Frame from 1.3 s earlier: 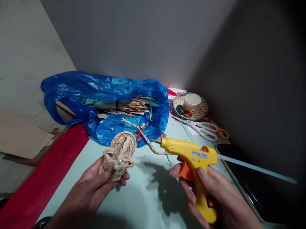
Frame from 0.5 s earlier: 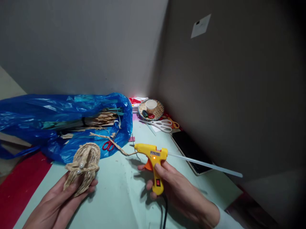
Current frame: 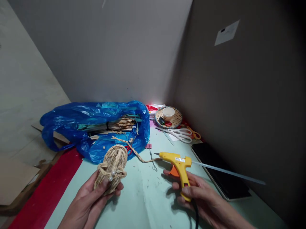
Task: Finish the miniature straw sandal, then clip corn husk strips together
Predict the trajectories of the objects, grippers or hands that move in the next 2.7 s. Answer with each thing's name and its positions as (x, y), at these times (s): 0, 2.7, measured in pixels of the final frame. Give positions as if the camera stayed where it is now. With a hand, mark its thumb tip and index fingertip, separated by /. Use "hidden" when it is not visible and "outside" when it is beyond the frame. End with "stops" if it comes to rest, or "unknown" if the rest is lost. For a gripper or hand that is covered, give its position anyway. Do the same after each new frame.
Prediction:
yellow hot glue gun: (179, 163) (168, 151)
miniature straw sandal with pearls: (112, 169) (121, 156)
left hand: (112, 176)/(111, 163) (128, 145)/(129, 150)

